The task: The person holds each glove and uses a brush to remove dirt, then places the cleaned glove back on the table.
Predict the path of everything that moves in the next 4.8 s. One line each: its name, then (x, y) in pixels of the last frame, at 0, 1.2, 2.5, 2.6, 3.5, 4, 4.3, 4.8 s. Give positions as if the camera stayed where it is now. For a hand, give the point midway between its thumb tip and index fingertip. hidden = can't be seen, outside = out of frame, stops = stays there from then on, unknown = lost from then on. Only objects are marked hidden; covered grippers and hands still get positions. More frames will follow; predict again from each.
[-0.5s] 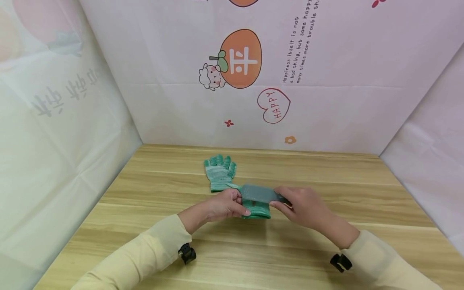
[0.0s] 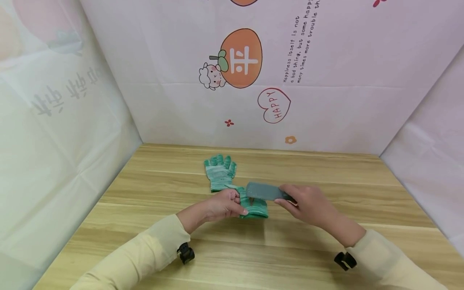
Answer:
grey handled cleaning brush: (273, 193) (276, 196) (277, 196) (274, 198) (279, 199) (274, 202) (279, 202) (278, 197)
right hand: (282, 199) (286, 201) (288, 202) (285, 203) (288, 203) (285, 206) (290, 206) (290, 203)

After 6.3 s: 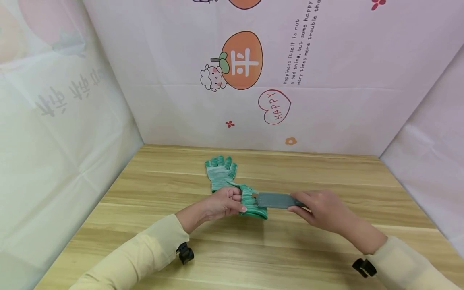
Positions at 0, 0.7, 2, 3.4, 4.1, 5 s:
grey handled cleaning brush: (283, 201) (272, 200) (271, 199) (274, 201) (283, 200) (276, 201)
right hand: (294, 205) (281, 205) (281, 205) (285, 206) (294, 204) (286, 205)

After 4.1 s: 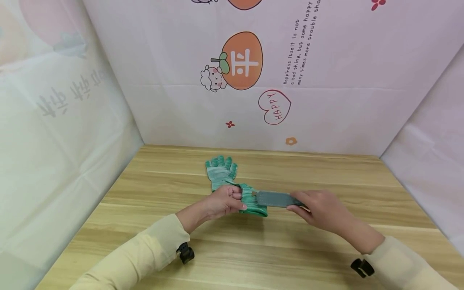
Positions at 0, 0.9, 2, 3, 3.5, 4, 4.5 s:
green knit work glove: (249, 200) (247, 199) (253, 209) (249, 200) (253, 208) (250, 199) (251, 200)
grey handled cleaning brush: (283, 200) (276, 201) (272, 200) (286, 200) (271, 201) (284, 200) (284, 196)
right hand: (294, 205) (286, 206) (283, 206) (296, 204) (281, 206) (295, 205) (295, 202)

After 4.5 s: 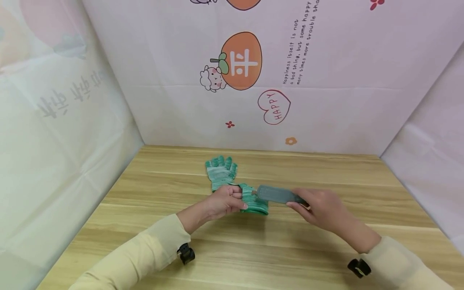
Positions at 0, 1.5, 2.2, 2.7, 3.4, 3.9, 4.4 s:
grey handled cleaning brush: (283, 196) (275, 200) (286, 201) (274, 200) (281, 196) (273, 201) (279, 195)
right hand: (294, 202) (284, 205) (296, 205) (284, 205) (293, 202) (285, 206) (289, 201)

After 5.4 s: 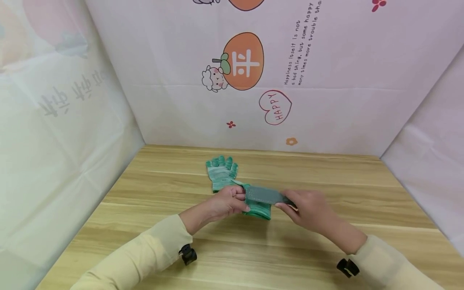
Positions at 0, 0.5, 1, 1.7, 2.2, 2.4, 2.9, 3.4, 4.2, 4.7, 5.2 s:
grey handled cleaning brush: (273, 197) (282, 193) (275, 195) (268, 193) (284, 192) (286, 195) (274, 198) (282, 193) (279, 199) (286, 195) (279, 196)
left hand: (244, 203) (243, 204) (243, 203) (259, 207) (243, 205) stops
right hand: (285, 202) (293, 199) (287, 201) (278, 199) (294, 197) (296, 201) (285, 204) (292, 200) (289, 204) (297, 200) (290, 203)

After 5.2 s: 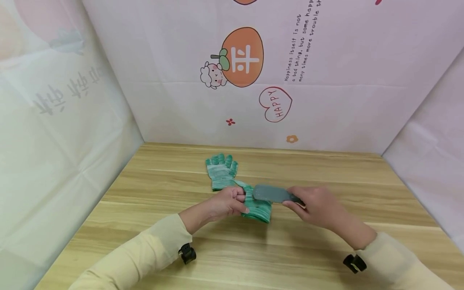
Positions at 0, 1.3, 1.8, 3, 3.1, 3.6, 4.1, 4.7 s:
green knit work glove: (254, 203) (254, 205) (252, 194) (250, 192) (250, 193) (249, 189) stops
left hand: (244, 204) (248, 189) (247, 188) (244, 182) (245, 182) (243, 180) stops

